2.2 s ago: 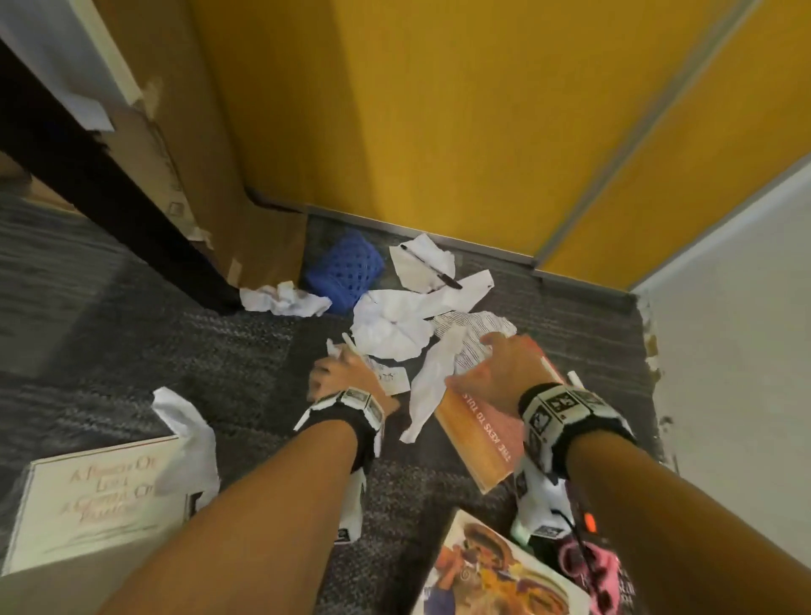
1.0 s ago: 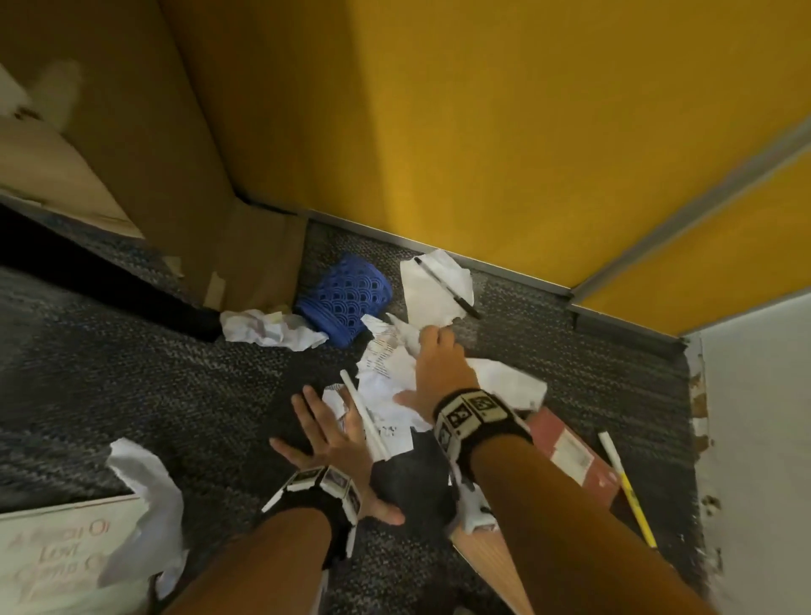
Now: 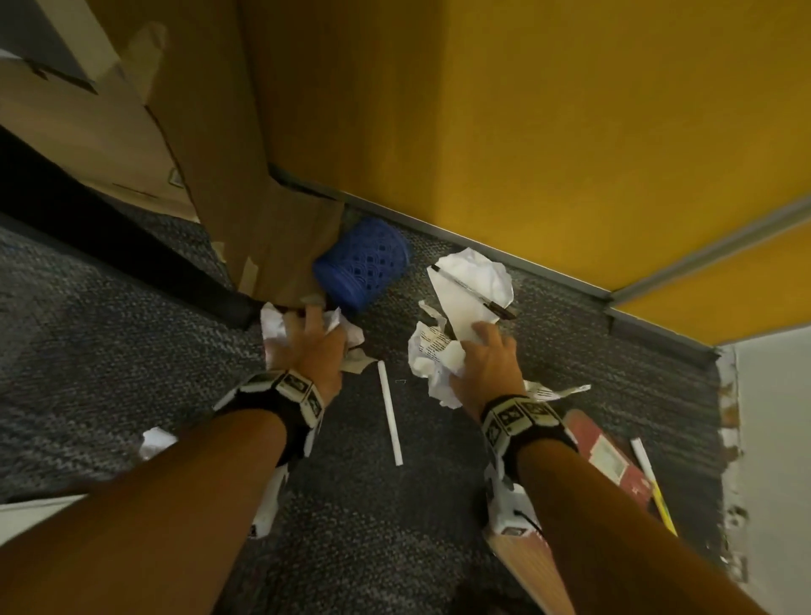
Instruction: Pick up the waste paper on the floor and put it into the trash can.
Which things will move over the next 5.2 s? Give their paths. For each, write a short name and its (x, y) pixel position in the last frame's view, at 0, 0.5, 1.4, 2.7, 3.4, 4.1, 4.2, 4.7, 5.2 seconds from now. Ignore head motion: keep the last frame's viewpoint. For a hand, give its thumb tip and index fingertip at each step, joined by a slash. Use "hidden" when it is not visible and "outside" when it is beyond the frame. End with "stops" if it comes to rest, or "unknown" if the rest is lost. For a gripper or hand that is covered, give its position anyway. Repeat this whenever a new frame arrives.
orange book, The Keys to Tulsa: (583, 488) (583, 488) (583, 488) (583, 488) (583, 488) (583, 488) (583, 488) (583, 488) (570, 514)
large wad of printed white paper: (435, 358) (444, 402) hidden hidden hidden hidden hidden hidden hidden
creased white paper sheet: (470, 292) (447, 369) hidden hidden hidden hidden hidden hidden hidden
small crumpled white paper: (308, 330) (319, 318) outside hidden hidden hidden hidden hidden hidden
left hand: (333, 373)/(336, 327) (337, 353)/(333, 320) unknown
right hand: (452, 372)/(460, 345) (449, 412)/(466, 410) unknown

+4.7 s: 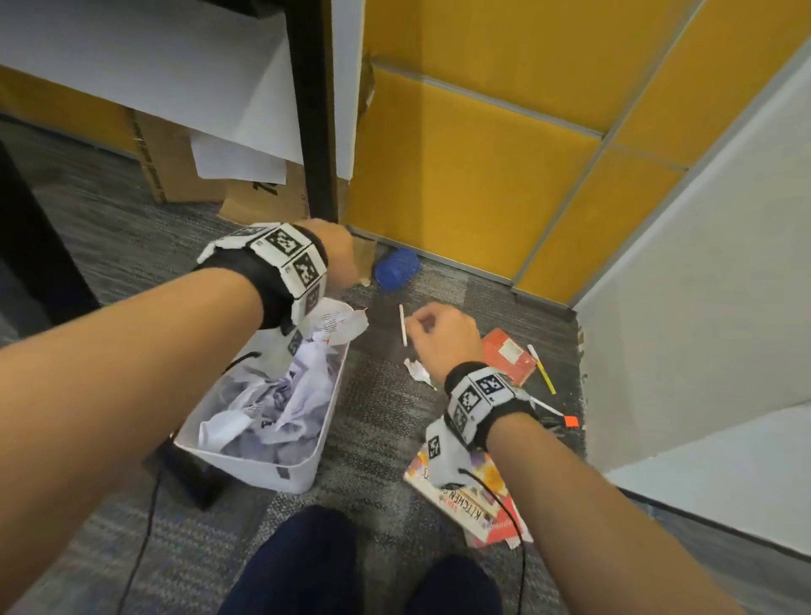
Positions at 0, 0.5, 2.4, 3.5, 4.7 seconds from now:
white trash can: (270, 406) (270, 406) (270, 406) (270, 406) (287, 401)
orange book, The Keys to Tulsa: (504, 359) (496, 357) (505, 329) stops
long torn white paper strip: hidden (331, 332) (373, 321) (248, 322) hidden
crumpled white paper scrap: (418, 372) hidden (456, 373) (319, 284) (306, 363)
left hand: (348, 273)/(335, 269) (452, 364)/(438, 360) (372, 361)/(361, 367) (291, 311)/(292, 293) (262, 329)/(246, 329)
right hand: (408, 317)/(408, 325) (493, 391)/(505, 397) (461, 376)/(463, 376) (309, 318)/(317, 279) (332, 397)/(356, 399)

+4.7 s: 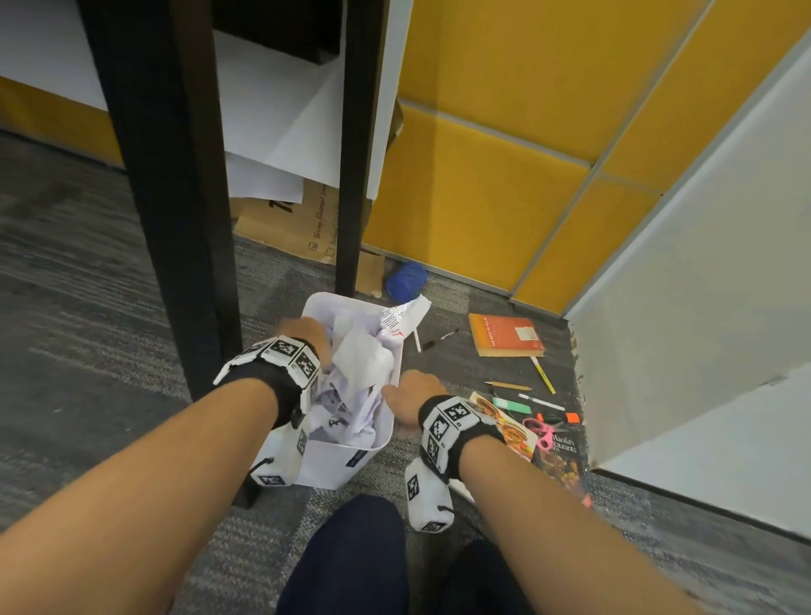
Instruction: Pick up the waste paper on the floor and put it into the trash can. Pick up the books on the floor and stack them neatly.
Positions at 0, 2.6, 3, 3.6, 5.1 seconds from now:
white trash can: (345, 393) (402, 307) stops
cream book, A Pinch of Love: hidden (419, 450) (385, 457) (332, 467) (332, 467)
torn white paper scraps: hidden (297, 400) (297, 400) (305, 379) hidden
left hand: (326, 329)/(306, 329) (421, 472)/(414, 471) unknown

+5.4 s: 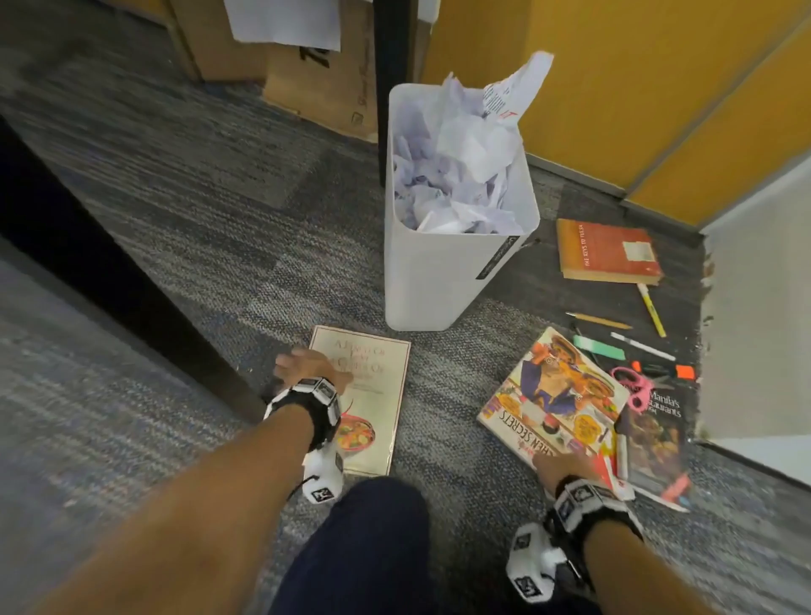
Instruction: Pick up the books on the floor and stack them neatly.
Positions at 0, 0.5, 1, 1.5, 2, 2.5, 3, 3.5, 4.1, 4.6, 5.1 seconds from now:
cream book, A Pinch of Love: (359, 399) (397, 399) (461, 410) (533, 370) (507, 343) (537, 347) (498, 315) (513, 316) (474, 348) stops
Kitchen Secrets cookbook: (555, 403) (555, 403) (569, 400) (724, 402) (639, 428) (640, 411) (653, 400) (532, 371) (465, 415) (450, 415) (450, 415)
red book, Surrounded by Bad Bosses: (603, 472) (603, 472) (603, 472) (603, 472) (603, 472) (603, 472) (603, 472) (603, 472) (603, 472) (589, 465) (564, 496)
torn paper with printed text: hidden hidden hidden hidden hidden hidden hidden hidden (614, 486) (614, 486) (586, 406)
left hand: (352, 372)/(291, 355) (378, 399)/(368, 383) (451, 402)/(450, 391) (520, 371)/(525, 367) (489, 333)/(502, 324) (516, 326)/(519, 321) (488, 322)/(488, 310) (538, 361)/(526, 332) (481, 377)/(458, 354) (561, 431)/(551, 393) (594, 400)/(569, 366)
right hand: (540, 457)/(572, 463) (542, 456)/(570, 452) (567, 450)/(559, 453) (809, 409)/(808, 421) (686, 395)/(687, 392) (666, 383)/(678, 384) (699, 380)/(705, 384) (579, 324)/(580, 314) (637, 494)/(637, 484) (611, 472)/(610, 485) (675, 458)/(684, 472)

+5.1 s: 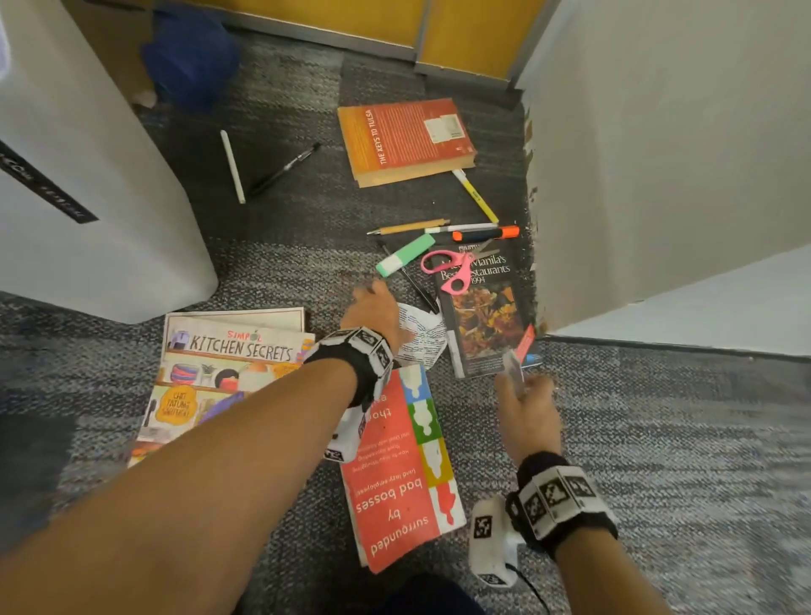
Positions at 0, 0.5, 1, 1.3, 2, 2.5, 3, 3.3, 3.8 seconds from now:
white trash can: (82, 190) (82, 190) (82, 190) (82, 190) (82, 190) (82, 190) outside outside outside
torn paper with printed text: (419, 336) (384, 207) outside outside outside outside hidden hidden hidden
tiny white paper scrap: hidden (332, 357) (332, 357) (332, 357) (329, 362) outside hidden hidden hidden
left hand: (412, 332)/(381, 298) (359, 195)/(345, 219) outside outside outside outside outside outside outside
right hand: (501, 373)/(515, 384) (491, 313)/(493, 310) outside outside (332, 368)/(349, 348) outside outside outside (242, 302)/(271, 282)

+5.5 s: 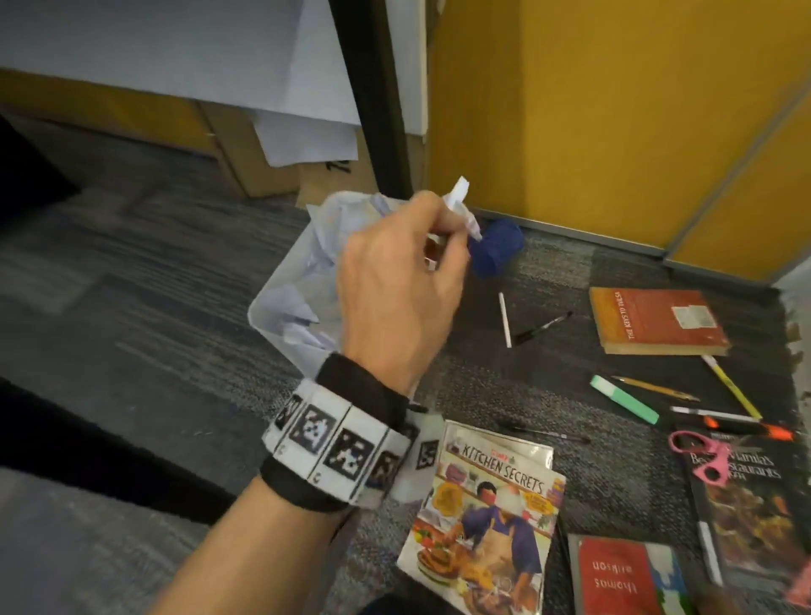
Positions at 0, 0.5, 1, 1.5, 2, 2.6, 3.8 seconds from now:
Kitchen Secrets cookbook: (485, 526) (485, 526) (485, 526) (485, 526) (485, 526) (495, 504) (511, 468)
red book, Surrounded by Bad Bosses: (627, 580) (627, 580) (618, 538) (611, 509) (522, 433) (533, 414) (525, 455)
dark book, Manila's Best Restaurants: (750, 514) (750, 514) (750, 514) (750, 514) (750, 514) (750, 514) (718, 499)

